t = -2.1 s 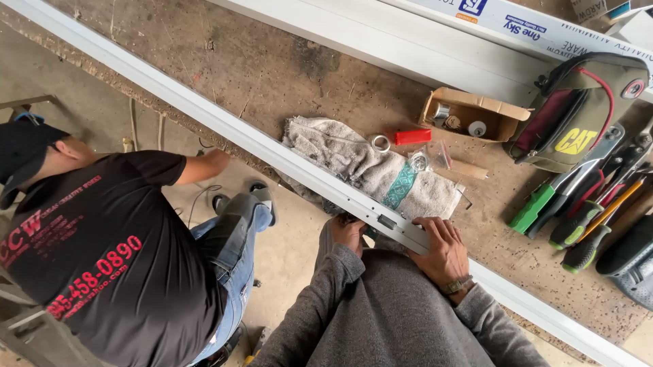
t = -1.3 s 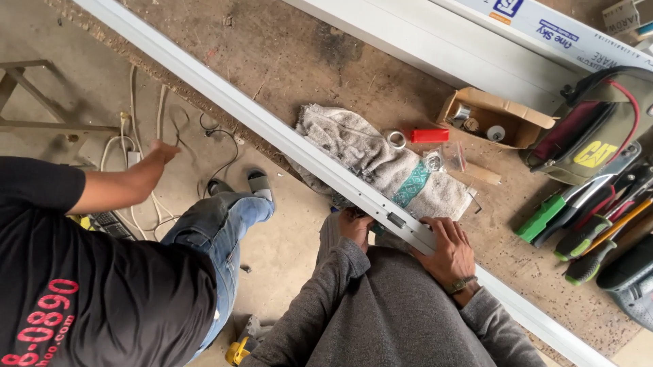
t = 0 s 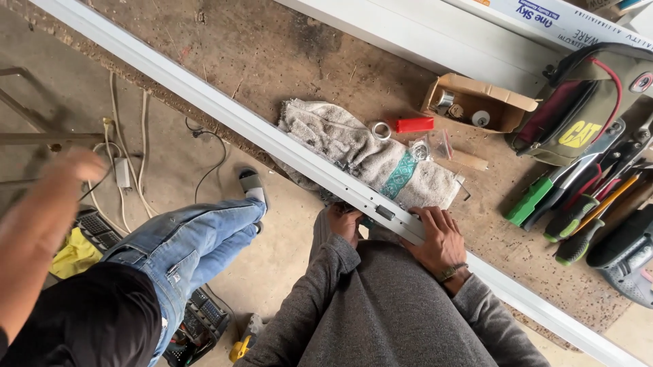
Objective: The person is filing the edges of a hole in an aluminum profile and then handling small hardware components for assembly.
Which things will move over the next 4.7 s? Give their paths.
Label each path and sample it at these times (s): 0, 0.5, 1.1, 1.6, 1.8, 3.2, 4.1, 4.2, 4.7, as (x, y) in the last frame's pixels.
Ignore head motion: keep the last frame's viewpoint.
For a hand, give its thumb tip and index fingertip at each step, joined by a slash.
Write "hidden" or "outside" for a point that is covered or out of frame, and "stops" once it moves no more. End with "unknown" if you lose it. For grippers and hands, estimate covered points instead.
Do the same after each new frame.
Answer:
right hand: (402, 239)/(411, 211) (401, 239)/(410, 211) (402, 240)/(411, 212) (400, 239)/(410, 211) (399, 239)/(411, 210) (379, 228)/(388, 199) (389, 218)/(390, 200) (385, 223)/(391, 200) (385, 226)/(391, 202)

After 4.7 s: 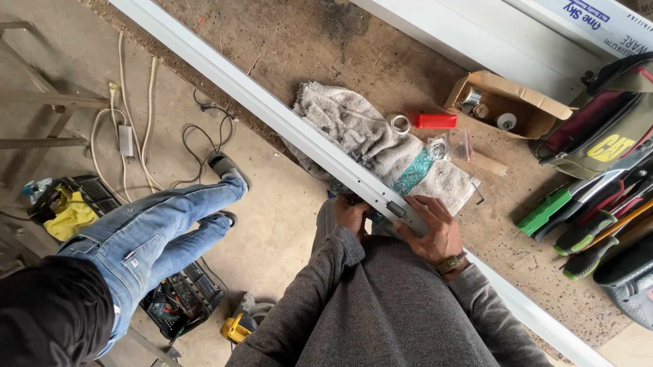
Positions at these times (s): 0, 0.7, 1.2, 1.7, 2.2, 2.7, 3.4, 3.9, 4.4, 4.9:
long white aluminum profile with a rectangular slot: (358, 181) (356, 181) (355, 181) (353, 182) (358, 183) (358, 181) (363, 184) (376, 184) (366, 180) (369, 176)
silver metal lock body: hidden hidden hidden hidden hidden hidden hidden hidden (353, 221) (296, 238)
left hand: (376, 199)/(366, 185) (375, 200)/(361, 184) (374, 202)/(359, 190) (374, 206)/(361, 197) (375, 204)/(357, 203) (371, 207)/(368, 196) (386, 209)/(389, 200) (394, 211)/(395, 202) (378, 222)/(384, 227) (279, 227)/(284, 233)
right hand: (395, 220)/(403, 197) (402, 237)/(418, 205) (419, 248)/(431, 222) (418, 250)/(429, 221) (425, 254)/(436, 225) (426, 255)/(437, 226) (426, 258)/(430, 216) (431, 259)/(439, 216) (430, 243)/(426, 221) (424, 235)/(438, 205)

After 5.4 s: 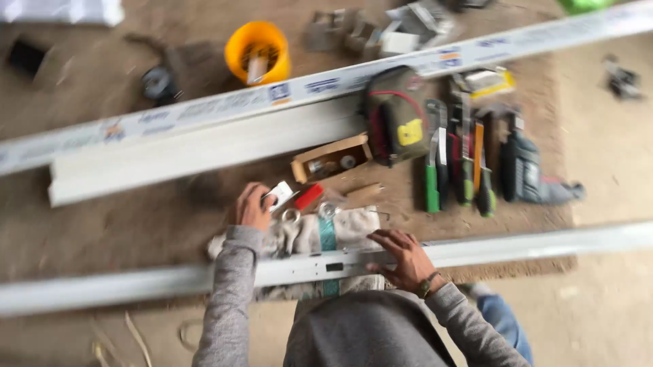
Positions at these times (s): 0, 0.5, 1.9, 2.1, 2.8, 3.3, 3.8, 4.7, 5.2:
long white aluminum profile with a rectangular slot: (301, 270) (310, 263) (310, 263) (310, 263) (310, 263) (323, 257) (307, 265) stops
silver metal lock body: (278, 196) (266, 186) stops
flat metal hand file: hidden hidden (493, 139) (504, 137) (504, 235) (461, 269) (381, 297) (345, 280) (339, 276)
left hand: (273, 193)/(269, 194) (296, 193)/(298, 189) (460, 215)/(468, 202) (402, 216)/(400, 214) (429, 200)/(419, 202) (324, 275)/(323, 237) (323, 284)/(320, 246) (335, 277)/(325, 247) (334, 280)/(324, 251)
right hand: (365, 267)/(368, 237) (515, 160)/(555, 145) (490, 157)/(489, 164) (493, 160)/(496, 163) (510, 260)/(504, 248) (466, 287)/(452, 279) (390, 323)/(382, 293) (352, 297)/(342, 275) (339, 287)/(336, 274)

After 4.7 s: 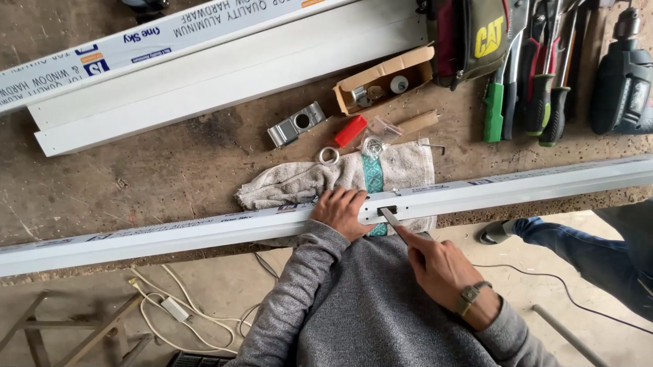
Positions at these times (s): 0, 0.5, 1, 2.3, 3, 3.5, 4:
flat metal hand file: (402, 230) (392, 225) (389, 222) (392, 225) (402, 233) (402, 224) (401, 226)
right hand: (413, 249)/(398, 225) (396, 238)/(387, 222) (389, 232)/(381, 218) (396, 234)/(380, 223) (413, 249)/(402, 236) (415, 232)/(402, 222) (412, 234)/(402, 224)

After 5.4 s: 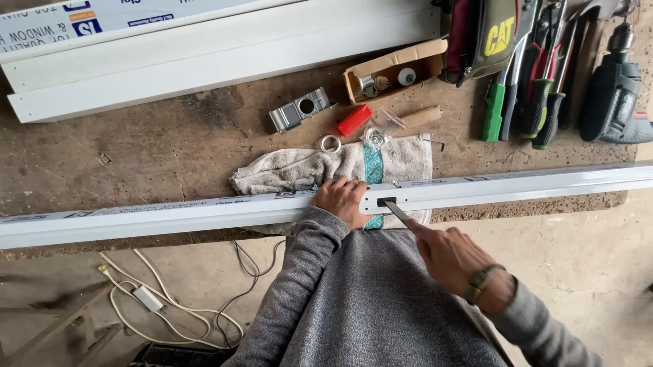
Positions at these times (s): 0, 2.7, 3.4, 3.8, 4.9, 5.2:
long white aluminum profile with a rectangular slot: (349, 203) (335, 182) (356, 202) (357, 194) (357, 199) (361, 198)
flat metal hand file: (408, 221) (465, 163) (410, 200) (400, 205) (397, 209) (401, 214)
left hand: (370, 214)/(364, 187) (304, 121)/(291, 93) (330, 166)/(332, 184) (328, 169)/(330, 174) stops
right hand: (419, 241)/(406, 223) (468, 192)/(445, 163) (431, 204)/(411, 200) (417, 209)/(400, 205) (416, 216)/(400, 211) (419, 219)/(402, 213)

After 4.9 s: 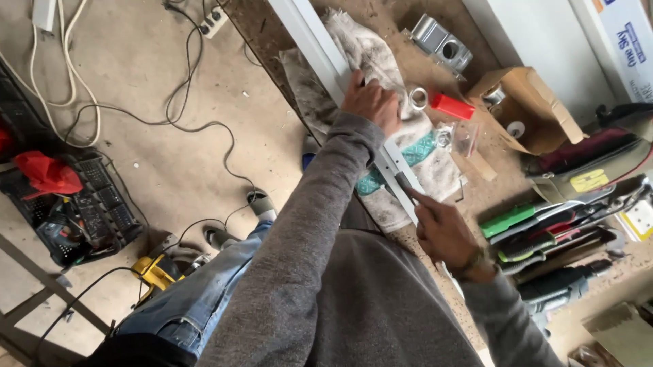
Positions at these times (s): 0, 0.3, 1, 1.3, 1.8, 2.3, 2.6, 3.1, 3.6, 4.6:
flat metal hand file: (412, 195) (414, 200) (412, 200) (444, 209) (417, 207) (407, 200) (413, 201) (419, 208) (413, 198) (410, 194)
left hand: (398, 111)/(389, 117) (399, 111)/(388, 117) (407, 115)/(387, 122) (395, 111)/(383, 119) (396, 112)/(385, 120) (405, 118)/(392, 113) (415, 120)/(384, 120) (412, 115)/(384, 116) (397, 110)/(385, 121) (399, 108)/(386, 117)
right hand: (424, 214)/(409, 199) (426, 219)/(413, 201) (420, 212)/(406, 195) (464, 232)/(448, 210) (434, 223)/(420, 206) (411, 213)/(403, 190) (416, 217)/(407, 195) (437, 232)/(422, 210) (420, 218)/(408, 200) (413, 210)/(400, 191)

